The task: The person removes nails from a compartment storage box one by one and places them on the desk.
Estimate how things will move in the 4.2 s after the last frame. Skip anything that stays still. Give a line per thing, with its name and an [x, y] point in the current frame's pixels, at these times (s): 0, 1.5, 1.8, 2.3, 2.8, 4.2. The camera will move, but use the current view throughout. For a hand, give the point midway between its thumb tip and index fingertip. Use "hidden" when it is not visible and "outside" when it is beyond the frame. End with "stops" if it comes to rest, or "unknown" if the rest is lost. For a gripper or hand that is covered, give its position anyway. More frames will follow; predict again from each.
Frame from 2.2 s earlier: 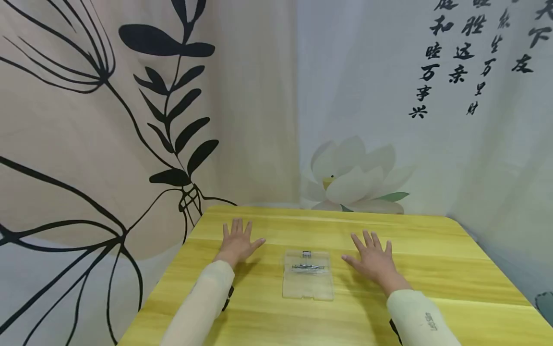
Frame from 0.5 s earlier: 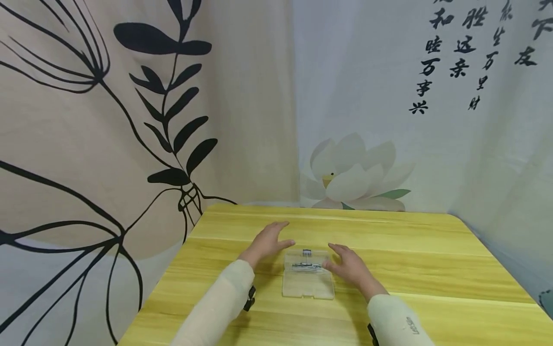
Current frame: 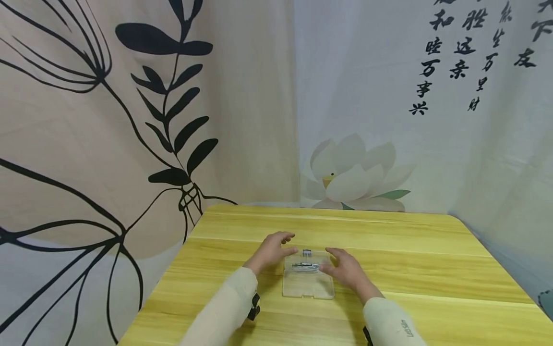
left hand: [291, 242] [296, 260] [297, 261] [297, 262] stops

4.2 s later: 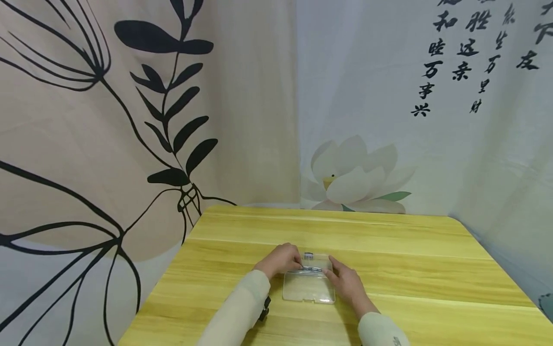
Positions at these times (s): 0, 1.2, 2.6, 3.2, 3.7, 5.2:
left hand: [297, 268] [260, 240] [254, 246] [251, 242] [270, 234] [301, 262]

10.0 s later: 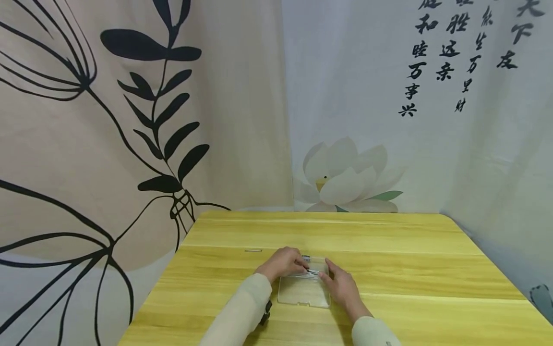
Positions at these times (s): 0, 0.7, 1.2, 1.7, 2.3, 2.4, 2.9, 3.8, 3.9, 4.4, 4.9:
silver metal nail: hidden hidden [309, 266] [289, 254] [260, 249] [255, 250] stops
left hand: [302, 270] [302, 273] [298, 266] [278, 253] [250, 250] [246, 251] [240, 255] [242, 250] [243, 249] [254, 241] [277, 247]

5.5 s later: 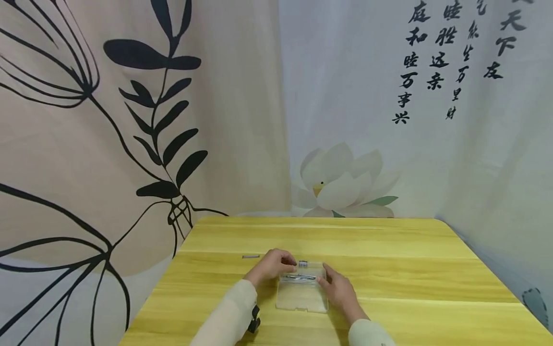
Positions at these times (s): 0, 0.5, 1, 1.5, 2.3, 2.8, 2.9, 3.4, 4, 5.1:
silver metal nail: hidden hidden hidden hidden hidden hidden [299, 276] [292, 256] [267, 257] [251, 263]
left hand: [292, 267] [292, 272] [292, 275] [293, 276] [289, 276] [288, 275] [289, 275] [285, 260] [263, 258] [245, 263]

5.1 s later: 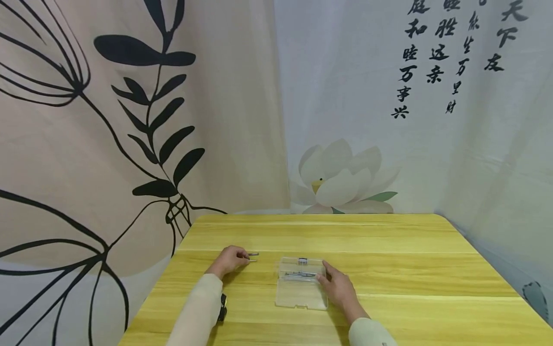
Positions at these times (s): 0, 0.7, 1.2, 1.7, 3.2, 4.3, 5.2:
left hand: [244, 261] [237, 259] [240, 256] [240, 253] [284, 259] [292, 269] [294, 274]

